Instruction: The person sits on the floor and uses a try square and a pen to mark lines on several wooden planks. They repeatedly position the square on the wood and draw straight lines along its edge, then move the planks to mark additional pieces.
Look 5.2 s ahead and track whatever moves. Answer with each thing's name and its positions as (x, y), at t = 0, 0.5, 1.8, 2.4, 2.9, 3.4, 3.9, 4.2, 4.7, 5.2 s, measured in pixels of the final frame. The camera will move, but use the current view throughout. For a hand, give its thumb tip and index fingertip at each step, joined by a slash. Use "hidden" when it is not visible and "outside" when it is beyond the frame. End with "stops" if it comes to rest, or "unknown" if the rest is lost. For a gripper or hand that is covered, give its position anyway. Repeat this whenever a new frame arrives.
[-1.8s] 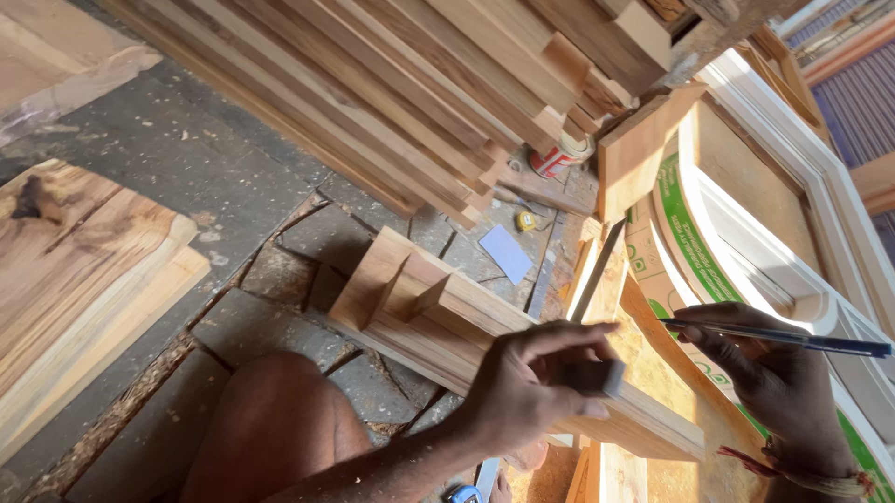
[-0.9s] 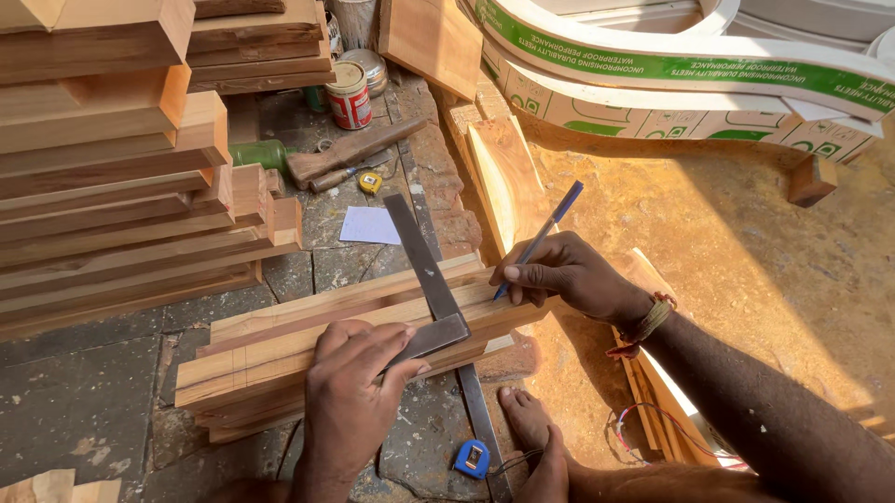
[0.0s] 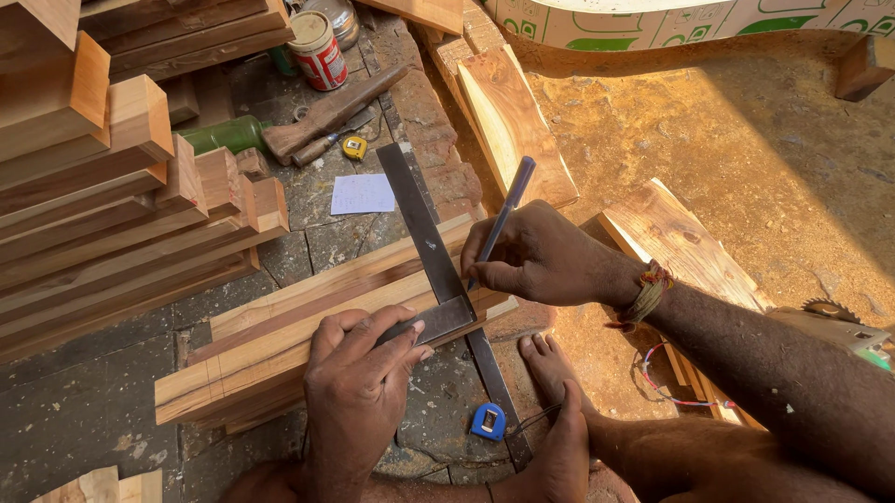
steel try square: (434, 254) (430, 255) (435, 266) (433, 262) (433, 259) (434, 269) (434, 273) (201, 316) outside (137, 348)
blue ballpoint pen: (501, 224) (497, 227) (488, 210) (486, 223) (478, 224) (487, 216) (505, 210) (395, 317) (258, 391) (460, 351)
tan wooden plank with thin dark grain: (329, 349) (329, 349) (329, 349) (329, 349) (329, 349) (329, 349) (329, 349) (354, 351) (338, 326) (371, 318)
left hand: (425, 351)/(421, 327) (420, 351)/(417, 330) (431, 366)/(426, 339) (427, 358)/(416, 335) (425, 357)/(418, 339) (426, 363)/(418, 340) (427, 367)/(420, 340) (224, 432)/(203, 438) (39, 492)/(35, 492) (195, 425)/(165, 420)
right hand: (481, 273)/(473, 274) (479, 279)/(470, 279) (471, 263)/(470, 266) (469, 278)/(469, 279) (467, 279)/(471, 277) (460, 256)/(456, 256) (463, 237)/(461, 245) (362, 342)/(349, 264) (252, 396)/(204, 368) (458, 347)/(415, 341)

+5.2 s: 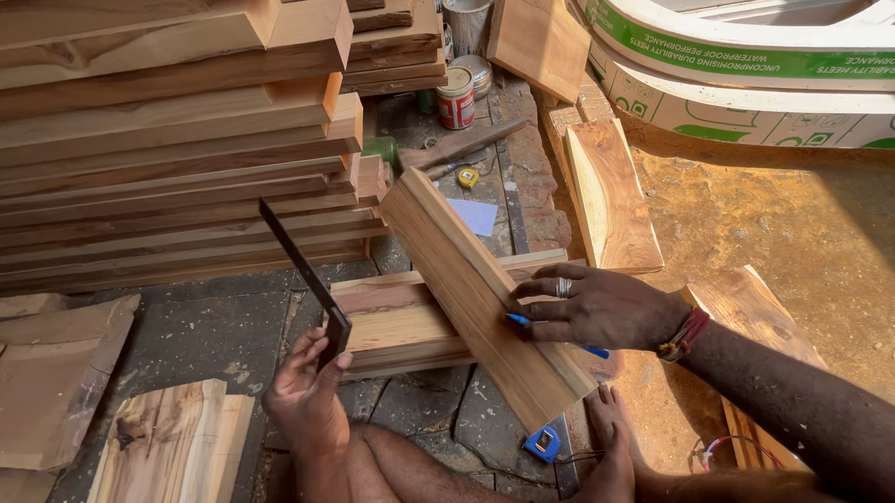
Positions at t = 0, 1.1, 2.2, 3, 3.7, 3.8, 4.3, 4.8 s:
steel try square: (319, 291) (502, 284) (569, 282) (569, 279) (561, 282) (563, 283) (569, 280) (450, 274)
blue ballpoint pen: (557, 335) (588, 264) (630, 276) (627, 276) (602, 226) (602, 231) (666, 298) (568, 326)
tan wooden plank with thin dark grain: (485, 300) (466, 306) stops
left hand: (343, 357)/(325, 347) (490, 356)/(488, 341) (550, 351)/(552, 336) (552, 346)/(554, 332) (547, 352)/(548, 335) (548, 353)/(551, 334) (550, 340)/(554, 330) (487, 331)/(486, 300)
right hand: (555, 332)/(520, 321) (561, 294)/(553, 249) (610, 306)/(599, 305) (604, 306)/(594, 302) (578, 245)/(574, 245) (580, 245)/(573, 244) (633, 330)/(615, 324) (541, 365)/(520, 324)

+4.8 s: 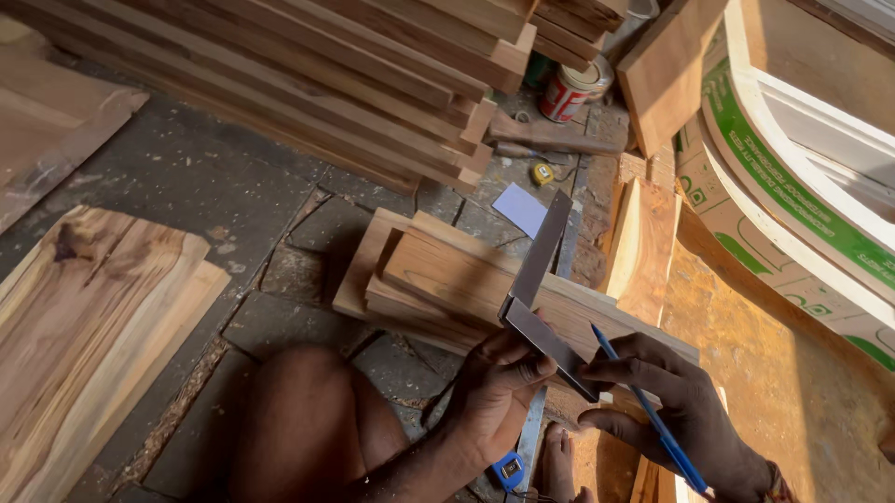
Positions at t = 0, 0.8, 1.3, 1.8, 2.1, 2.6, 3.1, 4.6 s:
steel try square: (531, 277) (482, 286) (484, 292) (497, 262) (500, 257) (504, 258) (502, 257) (449, 275)
blue ballpoint pen: (647, 409) (606, 378) (664, 311) (511, 264) (509, 262) (503, 268) (504, 269) (514, 255)
left hand: (545, 361)/(544, 322) (552, 386)/(544, 374) (551, 373)/(542, 377) (552, 380)/(541, 385) (547, 380)/(540, 390) (548, 381)/(539, 388) (554, 383)/(541, 390) (502, 368)/(485, 377)
right hand: (588, 428)/(590, 375) (563, 389)/(569, 364) (612, 297)/(593, 281) (480, 290)/(477, 303) (476, 294)/(478, 302) (465, 304)/(467, 308) (470, 306)/(470, 307) (474, 279)/(468, 268)

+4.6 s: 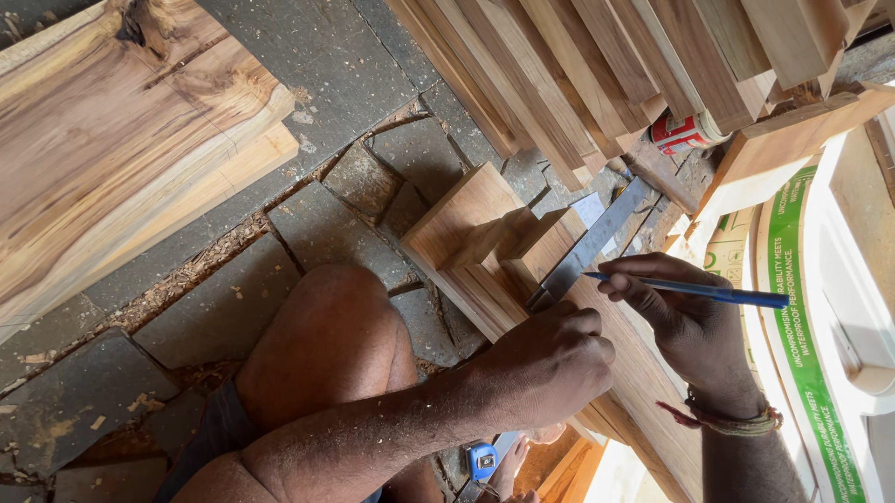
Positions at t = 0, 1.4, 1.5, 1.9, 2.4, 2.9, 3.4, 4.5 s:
steel try square: (576, 263) (571, 265) (570, 264) (570, 265) (583, 245) (588, 238) (574, 268) (610, 473)
blue ballpoint pen: (685, 288) (663, 200) (657, 201) (669, 191) (635, 253) (616, 248) (689, 215) outside
left hand: (591, 379)/(566, 378) (594, 376)/(571, 380) (590, 374)/(573, 376) (593, 375)/(573, 377) (583, 372)/(570, 369) (590, 368)/(572, 369) (599, 378)/(574, 384) (655, 452)/(676, 426)
right hand: (622, 286)/(611, 270) (606, 219)/(606, 213) (606, 223)/(609, 219) (620, 204)/(615, 202) (578, 269)/(567, 268) (567, 278)/(556, 273) (625, 218)/(622, 216) outside/(649, 474)

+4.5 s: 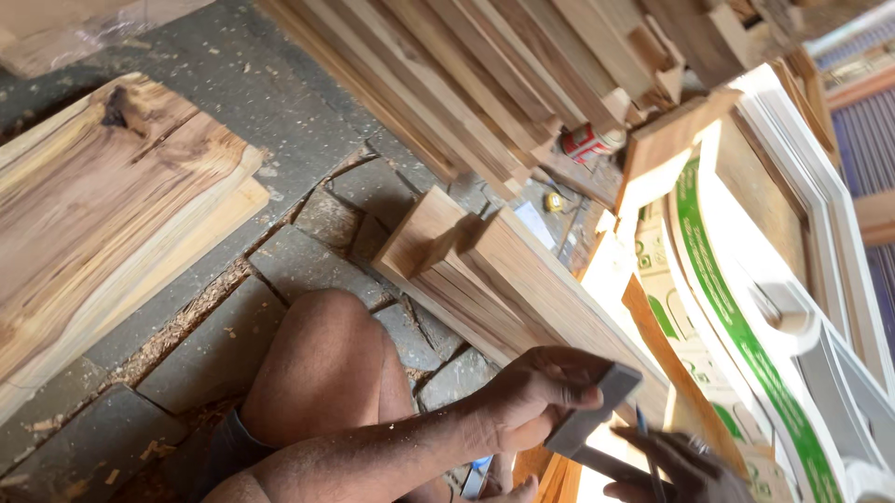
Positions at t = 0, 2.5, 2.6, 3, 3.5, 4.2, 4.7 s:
steel try square: (580, 433) hidden hidden outside outside outside (633, 342)
blue ballpoint pen: (650, 458) hidden hidden outside outside outside (695, 387)
tan wooden plank with thin dark grain: (571, 321) (157, 239) (154, 256) (244, 158) stops
left hand: (600, 396)/(614, 372) (201, 288)/(163, 218) (267, 314)/(264, 269) (305, 400)/(289, 393) (341, 369)/(324, 333) (592, 455)/(605, 464) (601, 358)/(607, 359)

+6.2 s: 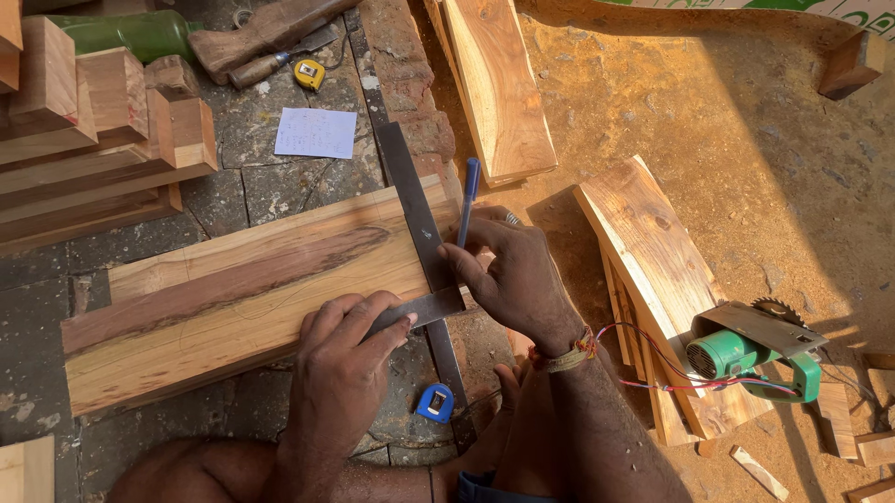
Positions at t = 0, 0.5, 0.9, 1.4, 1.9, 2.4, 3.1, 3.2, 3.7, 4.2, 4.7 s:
steel try square: (427, 238) (429, 253) (423, 265) (374, 280) (384, 279) (387, 275) (389, 275) (389, 275) (384, 283) stops
blue ballpoint pen: (466, 212) (482, 254) (533, 277) (539, 258) (499, 262) (472, 271) (460, 259) (449, 232) (439, 234) (515, 295) (472, 265)
left hand: (400, 340)/(409, 326) (399, 343)/(410, 332) (393, 354)/(399, 339) (341, 371)/(347, 354) (351, 370)/(360, 357) (355, 367)/(361, 354) (357, 365)/(366, 353) (357, 367)/(367, 353) (350, 371)/(365, 355) stops
right hand: (448, 250)/(454, 246) (438, 252)/(437, 241) (480, 269)/(478, 256) (485, 260)/(485, 251) (444, 278)/(442, 285) (427, 298)/(433, 304) (420, 290)/(427, 293) (413, 263)/(421, 267) (397, 238)/(401, 235) (445, 315)/(447, 308) (429, 299)/(430, 302)

